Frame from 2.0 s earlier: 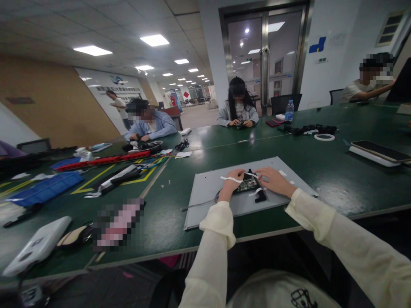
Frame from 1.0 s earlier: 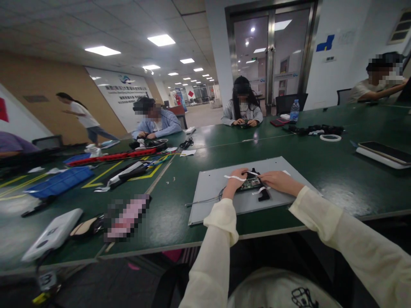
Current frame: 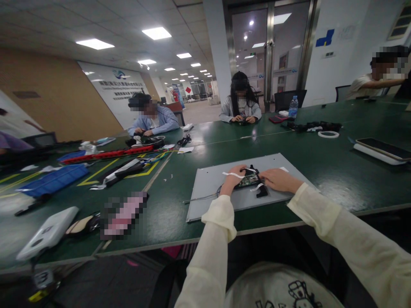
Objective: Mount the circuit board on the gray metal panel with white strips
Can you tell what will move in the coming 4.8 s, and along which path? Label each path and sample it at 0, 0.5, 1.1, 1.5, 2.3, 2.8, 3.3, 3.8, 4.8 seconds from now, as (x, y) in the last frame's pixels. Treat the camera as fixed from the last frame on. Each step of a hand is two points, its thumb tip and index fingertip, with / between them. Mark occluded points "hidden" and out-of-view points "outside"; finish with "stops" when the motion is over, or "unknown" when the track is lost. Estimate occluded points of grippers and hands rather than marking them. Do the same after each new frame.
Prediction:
white strip: (233, 175) (232, 175) (223, 172) (227, 160) (216, 180) (218, 179) (222, 179) (224, 185) (225, 188)
left hand: (245, 171)/(249, 166) (242, 167)/(244, 165) (232, 164)/(234, 161) (219, 163)/(222, 163) (216, 167)/(215, 169) (220, 171)/(221, 174) (222, 175)/(221, 174) (224, 179)/(226, 180) (224, 179)/(221, 180)
right hand: (264, 181)/(261, 181) (264, 173)/(260, 175) (232, 171)/(229, 169) (236, 164)/(233, 160) (225, 183)/(221, 184) (225, 186)/(219, 186) (226, 188)/(222, 187) (227, 195)/(225, 196) (225, 215)/(217, 202)

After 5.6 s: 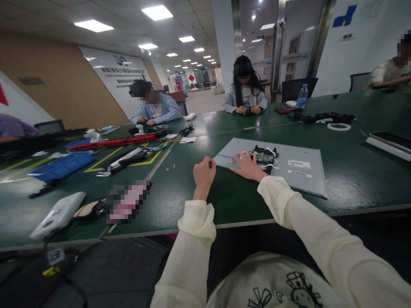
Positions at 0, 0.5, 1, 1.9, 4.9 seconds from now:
gray metal panel: (276, 164) (307, 159) (336, 159) (347, 161) (346, 160)
circuit board in black frame with cables: (264, 157) (264, 157) (264, 157) (264, 157) (303, 141)
right hand: (233, 169)/(233, 157) (260, 147)/(265, 143) (285, 144)/(291, 141) (298, 144)/(305, 141) (312, 143)/(314, 143)

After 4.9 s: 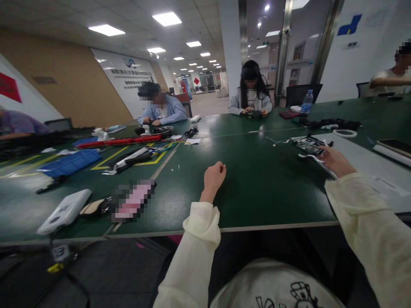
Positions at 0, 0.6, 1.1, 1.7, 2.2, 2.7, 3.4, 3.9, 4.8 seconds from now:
gray metal panel: (363, 167) (363, 167) (363, 167) (355, 166) (355, 165) (351, 165) (311, 165) (271, 174) (259, 185)
circuit board in black frame with cables: (310, 145) (241, 171) (240, 174) (241, 174) (241, 174) (239, 169) (238, 166) (241, 161) (255, 169)
left hand: (224, 166)/(223, 171) (235, 168)/(234, 163) (243, 179)/(241, 170) (243, 179)/(242, 170) (243, 180)/(243, 170) (241, 177)/(240, 165) (240, 174)/(239, 163) (243, 170)/(242, 157) (258, 178)/(256, 166)
right hand: (319, 148)/(321, 148) (249, 165)/(248, 163) (286, 150)/(289, 143) (313, 155)/(317, 156) (307, 157)/(305, 152) (301, 159)/(301, 153) (270, 179)/(266, 166) (252, 212)/(239, 197) (293, 171)/(289, 164)

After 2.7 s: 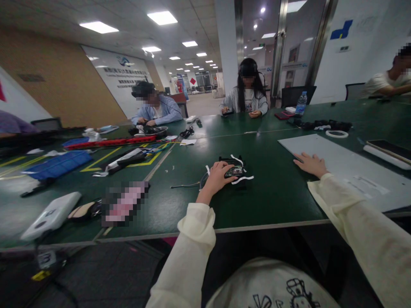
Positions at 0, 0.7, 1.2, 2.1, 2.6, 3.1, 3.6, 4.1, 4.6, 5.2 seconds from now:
gray metal panel: (340, 166) (302, 167) (263, 176) (252, 186) (247, 186) stops
circuit board in black frame with cables: (233, 170) (232, 168) (235, 162) (249, 170) (249, 175) stops
left hand: (235, 178)/(235, 166) (235, 176)/(234, 164) (237, 172)/(236, 159) (252, 180)/(251, 167) (253, 183)/(251, 171) (246, 175)/(247, 167) (212, 181)/(210, 176) (212, 184)/(210, 179) (218, 192)/(219, 182) (217, 193)/(219, 183)
right hand: (294, 160)/(295, 154) (264, 180)/(261, 168) (246, 213)/(233, 198) (286, 172)/(283, 165) (287, 176)/(280, 170) (273, 169)/(273, 162) (269, 167)/(269, 159) stops

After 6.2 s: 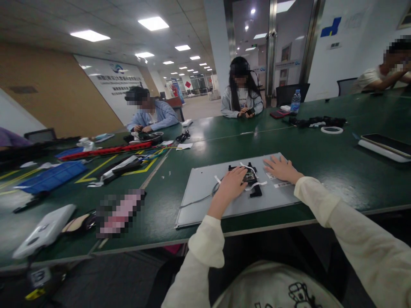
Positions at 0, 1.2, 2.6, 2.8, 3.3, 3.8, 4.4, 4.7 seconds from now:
white strip: (247, 167) (250, 168) (246, 159) (248, 157) (248, 159) (246, 155) (246, 161) (246, 166)
left hand: (247, 184)/(248, 171) (243, 163)/(241, 161) (240, 155)/(240, 154) (240, 153)/(240, 152) (242, 156)/(242, 155) (238, 148)/(240, 152) (240, 153)/(242, 154) (238, 155)/(241, 150)

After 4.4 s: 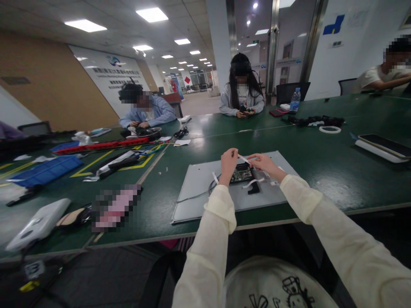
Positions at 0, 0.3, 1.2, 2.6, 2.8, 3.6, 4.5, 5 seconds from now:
white strip: (243, 158) (243, 163) (245, 165) (248, 164) (248, 164) (247, 166) (243, 163) (243, 163)
left hand: (237, 151)/(239, 151) (235, 152)/(238, 148) (238, 162)/(243, 159) (241, 161)/(240, 156) (241, 161)/(240, 156) (237, 160)/(240, 157) (213, 165)/(214, 165) (215, 172)/(215, 176)
right hand: (249, 162)/(247, 160) (248, 163)/(248, 159) (250, 164)/(248, 160) (253, 168)/(250, 164) (254, 169)/(251, 164) (258, 171)/(254, 158) (255, 166)/(249, 162) (252, 169)/(249, 166)

